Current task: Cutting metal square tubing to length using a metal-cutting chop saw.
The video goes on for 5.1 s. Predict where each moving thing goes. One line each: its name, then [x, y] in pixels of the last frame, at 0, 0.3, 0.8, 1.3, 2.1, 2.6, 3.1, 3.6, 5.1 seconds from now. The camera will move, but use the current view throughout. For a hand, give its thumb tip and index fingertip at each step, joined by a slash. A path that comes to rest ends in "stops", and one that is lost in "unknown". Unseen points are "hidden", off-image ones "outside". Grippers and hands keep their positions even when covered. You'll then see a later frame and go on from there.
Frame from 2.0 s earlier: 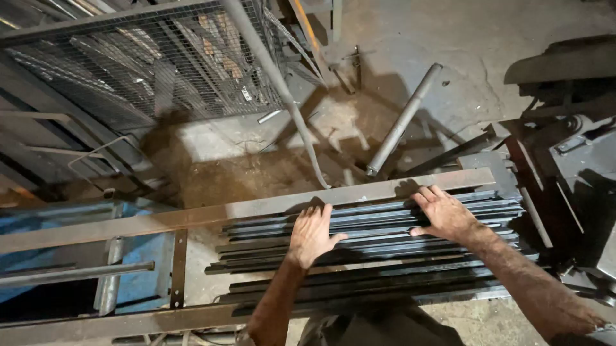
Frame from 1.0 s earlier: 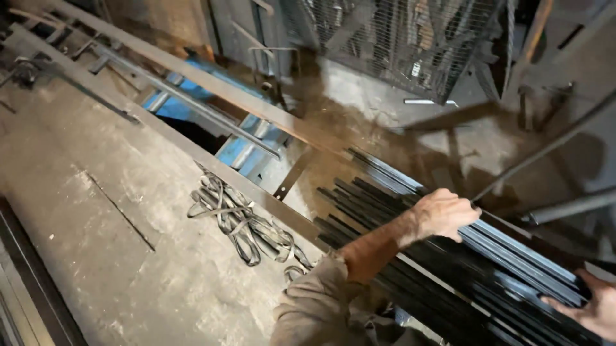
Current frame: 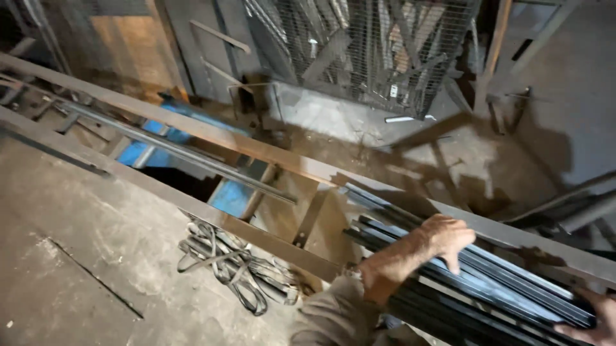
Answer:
bundle of dark steel bars: [472, 261] [464, 261] [456, 236] [336, 194] [222, 174] [220, 185] [257, 196] hidden hidden
bundle of dark steel bars: [462, 296] [462, 296] [462, 296] [462, 296] [462, 296] [462, 296] [462, 296] [444, 219] [456, 212]
left hand: [455, 275]/[461, 246] [441, 267]/[450, 246] [435, 236]/[443, 221] [296, 193]/[307, 171] [190, 176]/[204, 161] [200, 180]/[201, 162] unknown

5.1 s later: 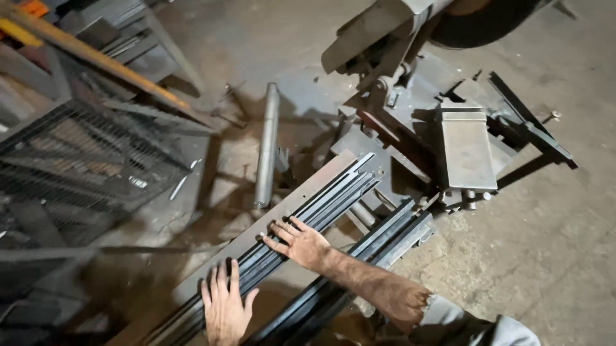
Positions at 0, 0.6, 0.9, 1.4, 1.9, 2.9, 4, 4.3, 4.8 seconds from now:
bundle of dark steel bars: [265, 253] [366, 183] stops
long thin steel bar: [332, 274] [347, 265] [329, 276] [423, 203] [411, 106] [375, 122] [411, 101] [402, 109] [393, 114]
left hand: [256, 289]/[230, 259] [333, 281]/[322, 270] [318, 289]/[320, 285] [397, 244]/[398, 226] [397, 111]/[412, 103] [390, 127]/[388, 124] [481, 121]/[481, 120] stops
right hand: [284, 251]/[262, 237] [423, 270]/[419, 256] [481, 252]/[474, 238] [544, 230]/[538, 201] [576, 206]/[582, 184] [549, 206]/[553, 191] [513, 203]/[511, 201] [477, 215]/[473, 204] [468, 204]/[467, 209]

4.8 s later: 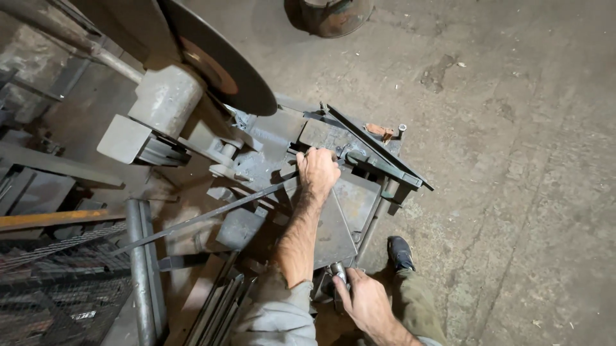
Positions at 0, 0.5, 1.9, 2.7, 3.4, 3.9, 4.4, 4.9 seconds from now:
right hand: [337, 279]/[346, 277] [344, 271]/[331, 286] [349, 280]/[342, 276] [339, 290]/[364, 258] [327, 290]/[356, 265] [338, 290]/[359, 263] [344, 281]/[367, 261] [373, 260]/[371, 266]

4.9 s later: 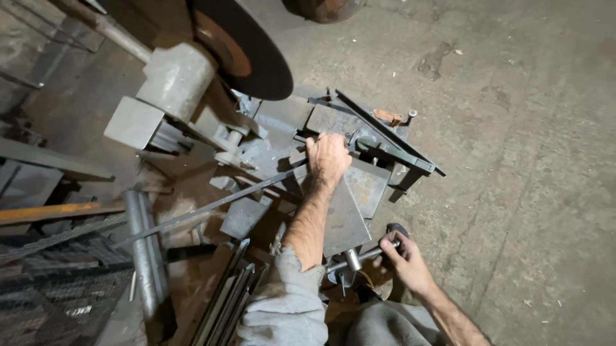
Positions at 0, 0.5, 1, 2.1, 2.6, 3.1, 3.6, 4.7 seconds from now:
long thin steel bar: [234, 197] [233, 197] [234, 197] [239, 195] [239, 195] [245, 193] [241, 189] [243, 188]
steel vise T-handle: [354, 261] [352, 262] [352, 261] [358, 257] [359, 257] [359, 260] [348, 262] [363, 244]
left hand: [346, 152]/[345, 149] [344, 151]/[343, 150] [345, 151]/[344, 148] [349, 148]/[347, 144] [349, 148]/[349, 147] [354, 144]/[352, 139] [350, 143]/[351, 139] [334, 145]/[329, 143]
right hand: [384, 241]/[381, 248] [367, 244]/[363, 251] [342, 276]/[334, 276] [370, 247]/[340, 260] [369, 242]/[360, 263] [384, 261]/[377, 245] [359, 268]/[358, 262] [376, 235]/[382, 235]

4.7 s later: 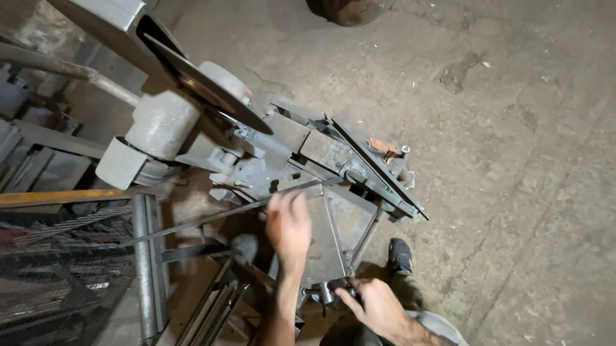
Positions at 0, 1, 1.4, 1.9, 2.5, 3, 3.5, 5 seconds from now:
steel vise T-handle: [326, 295] [321, 286] [325, 286] [328, 285] [323, 286] [329, 284] [333, 284] [324, 286]
left hand: [301, 197]/[298, 193] [279, 256]/[271, 265] [295, 256]/[282, 268] [277, 276]/[291, 279] [265, 292]/[287, 294] [267, 291]/[290, 294] [276, 292]/[284, 290] outside
right hand: [338, 289]/[348, 286] [368, 280]/[376, 271] [351, 286]/[362, 283] [365, 281]/[369, 282] [349, 289]/[358, 288] [353, 289]/[363, 282] [347, 285]/[356, 276] [433, 78]/[433, 101]

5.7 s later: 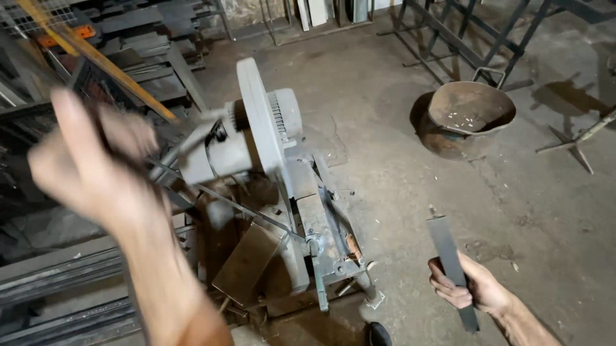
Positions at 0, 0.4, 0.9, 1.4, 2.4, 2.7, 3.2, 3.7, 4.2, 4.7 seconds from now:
gray chop saw head with disc and lever: [265, 130] [266, 164] [274, 174] [270, 174] [263, 175] [260, 176] stops
short gray metal bar: [453, 273] [441, 254] [424, 262] [385, 243] [373, 237] [369, 233] stops
left hand: [63, 118]/[134, 147] [103, 282]/[170, 279] [250, 287]/[250, 248] [246, 271]/[198, 267] [258, 260]/[198, 285] [254, 264]/[200, 307] [261, 271]/[211, 314] [256, 278]/[213, 335] [260, 286]/[222, 342] [267, 280]/[228, 320]
right hand: [457, 247]/[454, 283] [457, 233]/[441, 274] [424, 264]/[417, 254] [395, 246]/[381, 235] [374, 237]/[357, 233] [371, 237]/[353, 230] stops

